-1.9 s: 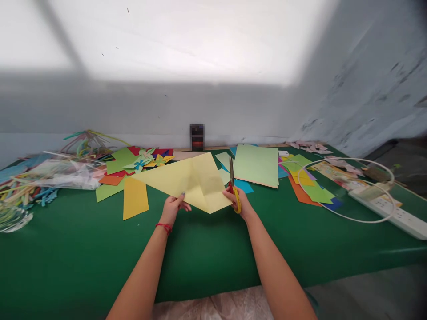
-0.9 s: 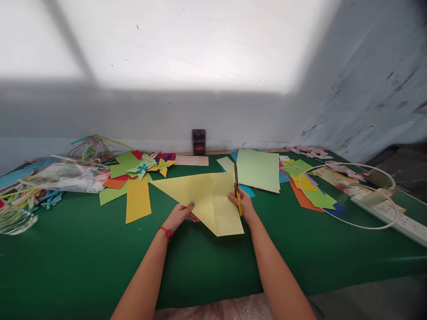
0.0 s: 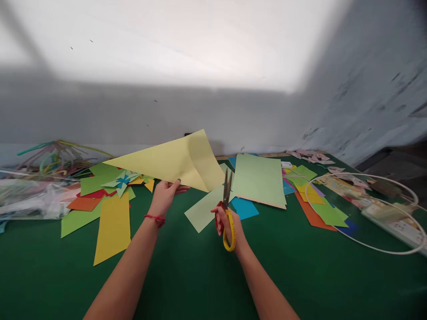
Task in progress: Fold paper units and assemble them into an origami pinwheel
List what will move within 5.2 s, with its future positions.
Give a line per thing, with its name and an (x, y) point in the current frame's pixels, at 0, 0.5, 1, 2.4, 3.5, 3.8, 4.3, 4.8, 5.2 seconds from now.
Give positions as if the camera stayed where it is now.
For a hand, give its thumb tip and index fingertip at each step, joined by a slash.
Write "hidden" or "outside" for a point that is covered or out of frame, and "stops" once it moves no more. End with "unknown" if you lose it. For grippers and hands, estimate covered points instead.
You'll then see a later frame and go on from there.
folded pale yellow paper sheet: (181, 163) (180, 159) (171, 153) (181, 155) stops
yellow and red handled scissors: (226, 213) (225, 219) (220, 222) stops
left hand: (183, 180)/(184, 182) (184, 177)/(186, 182) (176, 172)/(177, 177) (192, 183)/(193, 191) stops
right hand: (218, 207)/(213, 213) (216, 213)/(212, 220) (214, 221)/(208, 219) (211, 221)/(209, 226) (211, 219)/(210, 227) (211, 220)/(209, 227) (210, 219)/(209, 227) (210, 220)/(211, 230) (210, 221)/(214, 231)

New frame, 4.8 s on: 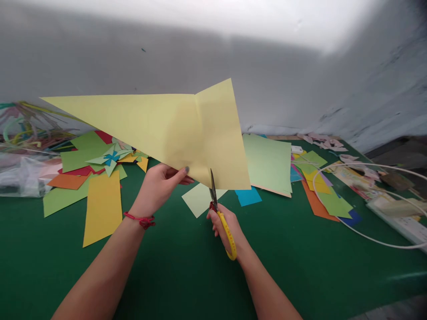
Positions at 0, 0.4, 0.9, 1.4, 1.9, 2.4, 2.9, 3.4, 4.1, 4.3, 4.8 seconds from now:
folded pale yellow paper sheet: (175, 132) (174, 132) (172, 131) (173, 131) (171, 130) (160, 134) (158, 135) (157, 139) (159, 141) (160, 141) (162, 146)
left hand: (190, 168)/(192, 181) (190, 168)/(191, 181) (190, 168)/(191, 181) (191, 168)/(192, 181) (189, 168)/(188, 178) (171, 158)/(170, 165) (168, 162)/(166, 164) (171, 164)/(170, 174) (171, 165)/(171, 178) (173, 168)/(172, 183) (174, 172)/(171, 187)
right hand: (209, 210)/(209, 219) (209, 211)/(213, 221) (208, 212)/(215, 221) (208, 212)/(215, 222) (208, 213)/(222, 223) (207, 214)/(214, 217) (204, 216)/(212, 219) (207, 217)/(209, 218) (207, 215)/(211, 221) (209, 215)/(209, 221) (209, 219)/(205, 218)

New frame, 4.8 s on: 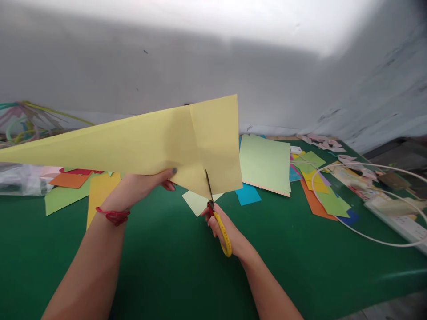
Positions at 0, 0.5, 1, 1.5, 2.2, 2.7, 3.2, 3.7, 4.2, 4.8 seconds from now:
folded pale yellow paper sheet: (163, 145) (162, 147) (163, 145) (163, 147) (163, 146) (163, 145) (163, 144) (162, 144) (164, 141) (171, 152)
left hand: (175, 171)/(172, 186) (176, 173)/(169, 190) (181, 178)/(178, 189) (181, 178)/(178, 190) (182, 177)/(178, 188) (182, 177)/(179, 188) (182, 177)/(179, 189) (183, 177)/(179, 187) (172, 170)/(168, 188) (181, 179)/(175, 197)
right hand: (208, 217)/(204, 216) (209, 214)/(209, 220) (209, 213)/(210, 221) (208, 213)/(211, 223) (208, 214)/(212, 224) (208, 213)/(213, 225) (207, 214)/(215, 225) (208, 213)/(219, 225) (207, 218)/(215, 220) (209, 214)/(208, 218)

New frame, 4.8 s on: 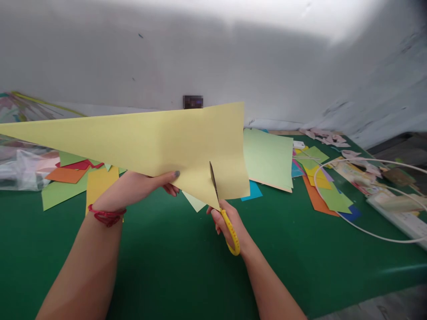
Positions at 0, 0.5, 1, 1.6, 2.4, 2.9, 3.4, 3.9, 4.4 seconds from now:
folded pale yellow paper sheet: (170, 146) (171, 146) (171, 146) (171, 145) (174, 148) (173, 149) (173, 148) (174, 152) (175, 154)
yellow and red handled scissors: (222, 210) (222, 209) (222, 208) (222, 206) (223, 211) (226, 209) (223, 206) (227, 213) (229, 217)
left hand: (180, 174)/(174, 193) (180, 175)/(177, 192) (180, 175)/(178, 190) (180, 174)/(177, 190) (181, 178)/(177, 195) (182, 178)/(177, 194) (183, 178)/(180, 193) (186, 181)/(179, 200) (185, 183)/(179, 201)
right hand: (210, 210)/(209, 213) (210, 207)/(212, 215) (210, 207)/(214, 216) (210, 207)/(218, 218) (212, 213)/(207, 207) (209, 208)/(208, 212) stops

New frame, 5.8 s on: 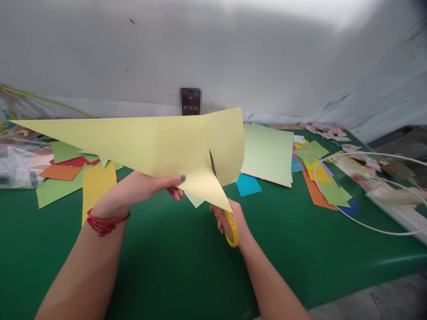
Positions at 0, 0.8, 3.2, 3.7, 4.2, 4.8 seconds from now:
folded pale yellow paper sheet: (172, 149) (172, 145) (183, 161) stops
yellow and red handled scissors: (228, 213) (222, 199) (229, 206) stops
left hand: (187, 178)/(179, 198) (178, 159)/(180, 193) (190, 185)/(187, 197) (190, 184)/(188, 195) stops
right hand: (209, 202)/(214, 212) (211, 204)/(219, 210) (212, 205)/(209, 204) (210, 205)/(208, 204) (210, 204)/(207, 204) (210, 210)/(210, 206)

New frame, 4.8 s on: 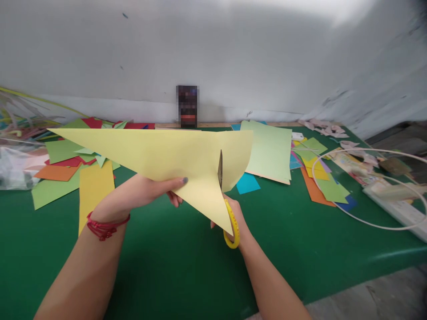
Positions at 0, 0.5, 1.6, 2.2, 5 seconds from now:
folded pale yellow paper sheet: (179, 159) (181, 158) (188, 159) (186, 157) (191, 168)
left hand: (187, 183)/(185, 192) (190, 181)/(189, 190) (192, 179)/(186, 195) (190, 178)/(183, 197) (195, 190)/(184, 208)

